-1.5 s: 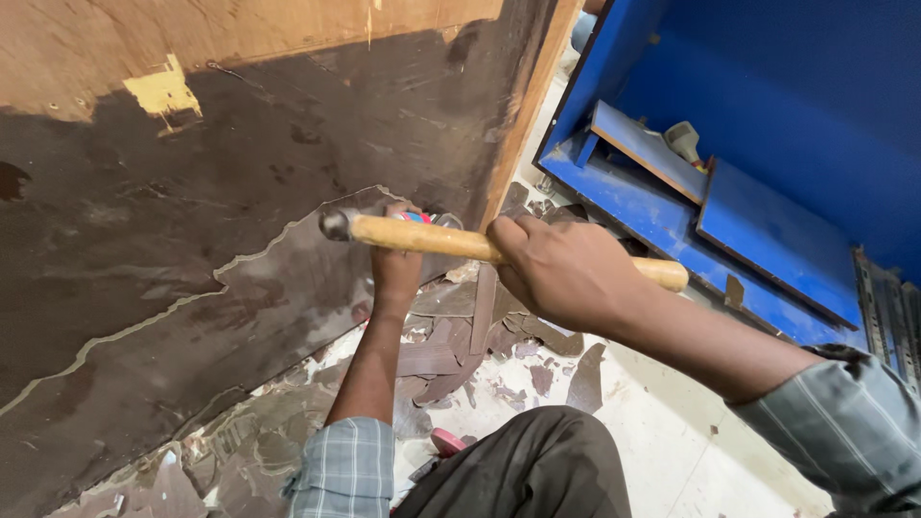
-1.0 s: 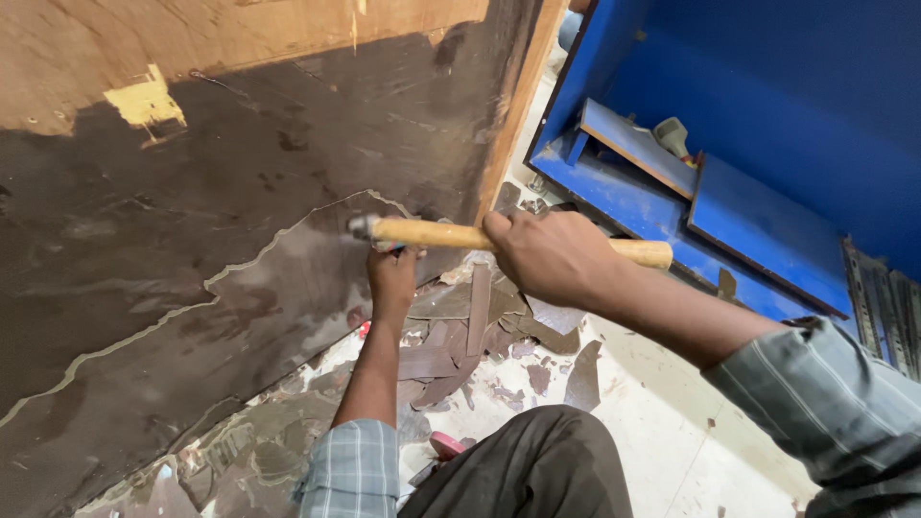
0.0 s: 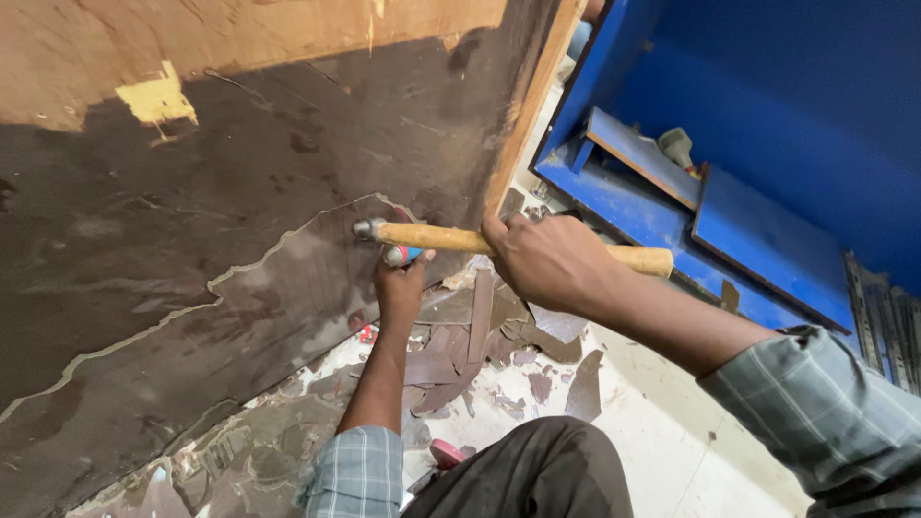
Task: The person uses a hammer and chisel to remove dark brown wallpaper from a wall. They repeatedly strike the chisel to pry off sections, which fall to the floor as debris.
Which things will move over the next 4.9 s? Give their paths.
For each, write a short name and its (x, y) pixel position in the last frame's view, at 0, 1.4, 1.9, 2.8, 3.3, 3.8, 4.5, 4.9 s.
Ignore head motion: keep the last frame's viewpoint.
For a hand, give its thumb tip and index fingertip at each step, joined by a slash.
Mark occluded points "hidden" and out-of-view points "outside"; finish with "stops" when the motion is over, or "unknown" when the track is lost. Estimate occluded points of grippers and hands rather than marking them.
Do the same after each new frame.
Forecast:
ball-peen hammer with wooden handle: (475, 242) (505, 255) (539, 226) (579, 238) (589, 240) (558, 245) (568, 239) (539, 252)
chisel with blue and red handle: (409, 255) (424, 259) (481, 280) (469, 230) (492, 226) (497, 220) (464, 228) (460, 238)
left hand: (432, 253)/(413, 241) (444, 260)/(427, 249) (482, 305)/(493, 285) (489, 236)/(475, 218) (499, 237)/(495, 213) (502, 231)/(495, 208) (479, 240)/(461, 220) (476, 247)/(463, 225)
right hand: (498, 245)/(511, 238) (520, 266)/(531, 256) (525, 252)/(524, 261) (561, 263)/(559, 270) (573, 267)/(570, 274) (556, 287)/(564, 269) (559, 279)/(560, 269) (538, 289)/(547, 290)

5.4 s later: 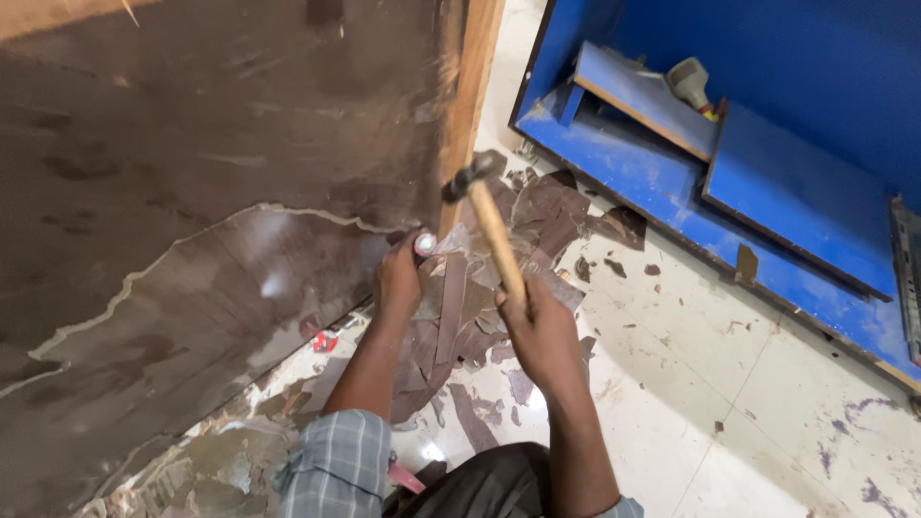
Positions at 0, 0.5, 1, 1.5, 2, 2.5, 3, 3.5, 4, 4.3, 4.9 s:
ball-peen hammer with wooden handle: (499, 248) (519, 233) (498, 240) (508, 250) (545, 256) (563, 259) (572, 261) (576, 263) (558, 259) (567, 256) (567, 258)
chisel with blue and red handle: (422, 249) (427, 207) (446, 200) (446, 212) (440, 228) (480, 203) (490, 207) (486, 209) (431, 244) (454, 197) (494, 206)
left hand: (441, 258)/(423, 231) (449, 213)/(428, 188) (458, 210)/(440, 188) (457, 226)/(444, 196) (453, 244)/(439, 215) (482, 218)/(470, 190) (490, 222)/(481, 197) (485, 227)/(478, 199) (445, 256)/(429, 229) (465, 213)/(450, 175) (489, 223)/(487, 196)
right hand: (501, 297)/(509, 297) (508, 285)/(516, 262) (495, 288)/(502, 277) (503, 294)/(513, 296) (531, 297)/(538, 286) (545, 293)/(549, 286) (552, 291)/(551, 290) (555, 293)/(556, 298) (539, 292)/(541, 291) (547, 287)/(547, 288) (547, 294)/(547, 299)

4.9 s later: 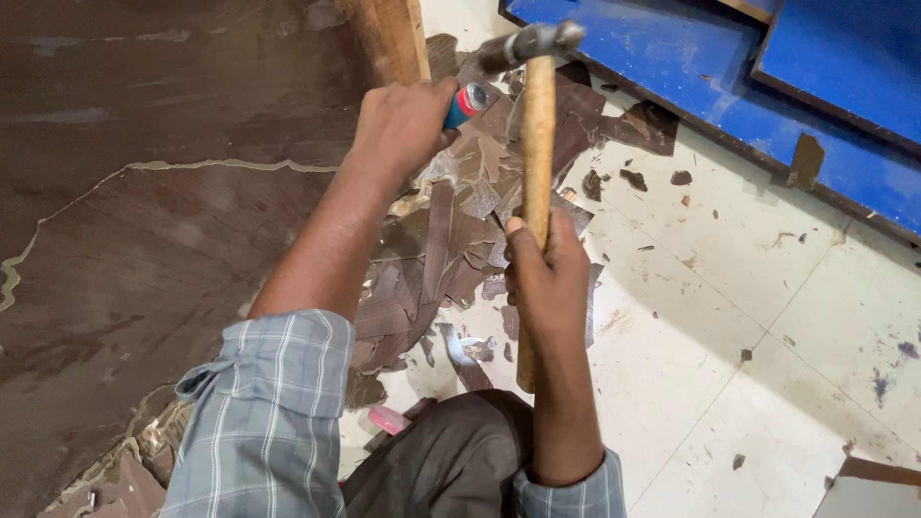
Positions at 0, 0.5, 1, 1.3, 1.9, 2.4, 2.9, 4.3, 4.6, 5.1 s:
ball-peen hammer with wooden handle: (537, 173) (530, 185) (535, 176) (531, 174) (548, 169) (532, 177) (548, 174) (472, 177) (459, 186) (486, 178)
chisel with blue and red handle: (456, 112) (455, 119) (442, 113) (404, 158) (447, 111) (457, 114) (448, 105) (391, 153) (398, 172) (364, 195)
left hand: (454, 135)/(446, 100) (455, 139)/(447, 107) (442, 138)/(433, 106) (413, 178)/(404, 140) (445, 130)/(433, 101) (456, 132)/(450, 98) (451, 128)/(439, 94) (402, 169)/(387, 131) (403, 188)/(389, 151) (381, 205)/(359, 179)
right hand: (513, 223)/(517, 228) (514, 229)/(516, 237) (515, 223)/(518, 228) (510, 219)/(513, 226) (523, 217)/(526, 217) (513, 220)/(516, 230) (521, 214)/(523, 229) (468, 232)/(484, 229) (462, 241)/(478, 235) (482, 230)/(495, 231)

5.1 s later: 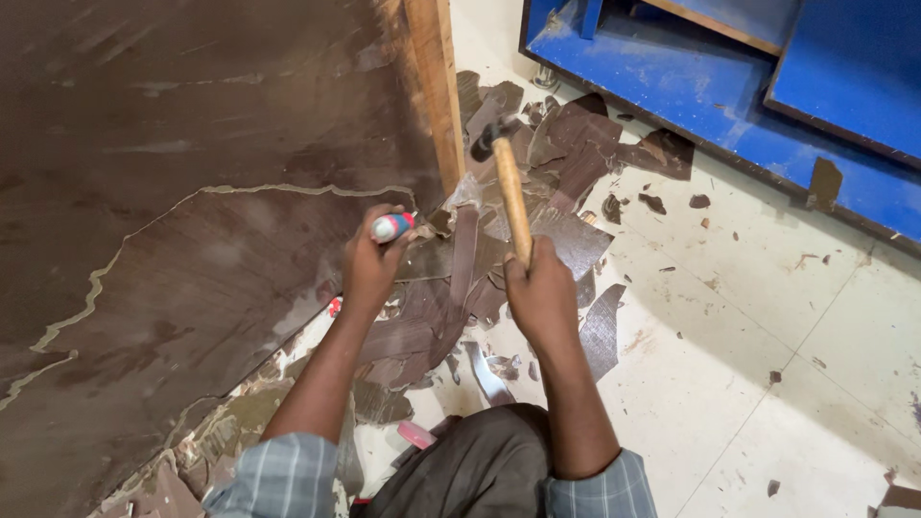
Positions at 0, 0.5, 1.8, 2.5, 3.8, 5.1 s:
ball-peen hammer with wooden handle: (514, 209) (491, 211) (316, 373) (315, 365) (291, 419) (190, 400)
chisel with blue and red handle: (400, 224) (303, 334) (253, 427) (228, 428) outside outside
left hand: (415, 234)/(396, 210) (319, 338)/(303, 316) (268, 449)/(281, 419) (226, 446)/(220, 415) (47, 505)/outside outside
right hand: (510, 256)/(522, 257) (489, 261)/(509, 256) (308, 409)/(313, 398) (310, 404)/(318, 395) (296, 465)/(298, 457) (207, 492)/(216, 482)

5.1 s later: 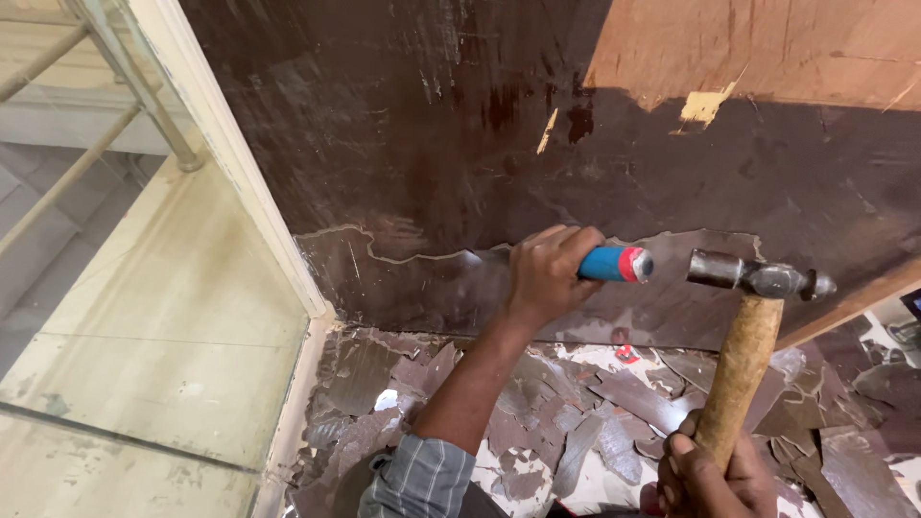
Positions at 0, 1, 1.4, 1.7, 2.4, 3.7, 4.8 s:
ball-peen hammer with wooden handle: (731, 388) (694, 395) (678, 395) (663, 400) (640, 403) (616, 415) (578, 422)
chisel with blue and red handle: (593, 263) (595, 270) (591, 277) (583, 279) (564, 278) (547, 304) (521, 278)
left hand: (603, 266)/(596, 246) (604, 276)/(600, 252) (591, 290)/(594, 266) (582, 291)/(588, 269) (568, 289)/(580, 264) (553, 294)/(553, 296) (522, 288)/(533, 267)
right hand: (679, 443)/(679, 441) (647, 433)/(653, 430) (643, 427)/(647, 423) (631, 432)/(635, 427) (608, 434)/(614, 429) (594, 432)/(591, 426) (561, 447)/(556, 438)

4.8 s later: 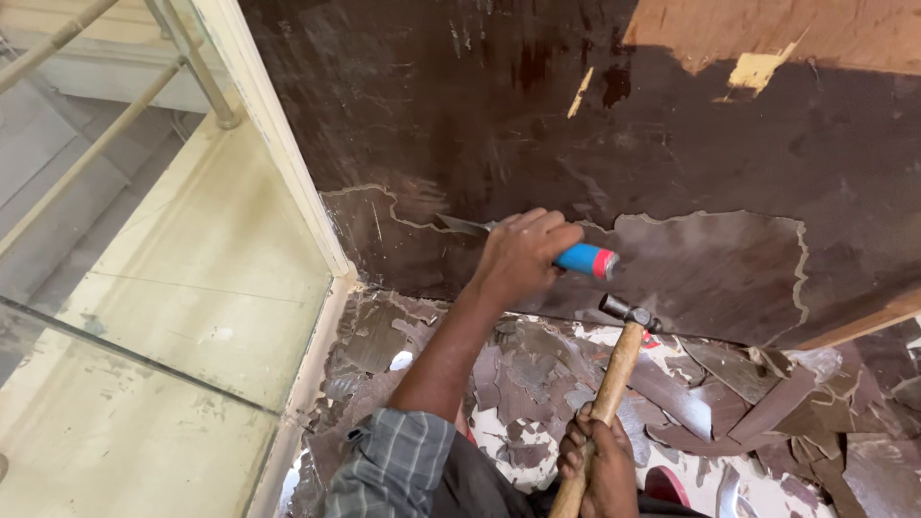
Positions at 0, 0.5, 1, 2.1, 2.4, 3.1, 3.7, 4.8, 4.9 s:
ball-peen hammer with wooden handle: (607, 399) (655, 371) (655, 365) (622, 374) (611, 379) (570, 391) (575, 402) (601, 405) (593, 407)
chisel with blue and red handle: (558, 252) (529, 234) (549, 234) (549, 252) (543, 256) (534, 271) (528, 286) (471, 362) (475, 367)
left hand: (559, 262)/(572, 240) (552, 219)/(535, 221) (570, 222)/(552, 224) (547, 252)/(550, 245) (540, 254)/(542, 249) (535, 265)/(537, 265) (526, 279)/(526, 278) (461, 373)/(485, 352) (468, 368)/(487, 354)
right hand: (588, 421)/(584, 412) (621, 394)/(621, 383) (618, 392)/(620, 383) (596, 402)/(599, 389) (588, 402)/(588, 392) (559, 393)/(555, 390) (563, 394)/(561, 395) (587, 421)/(572, 408) (570, 426)/(572, 421)

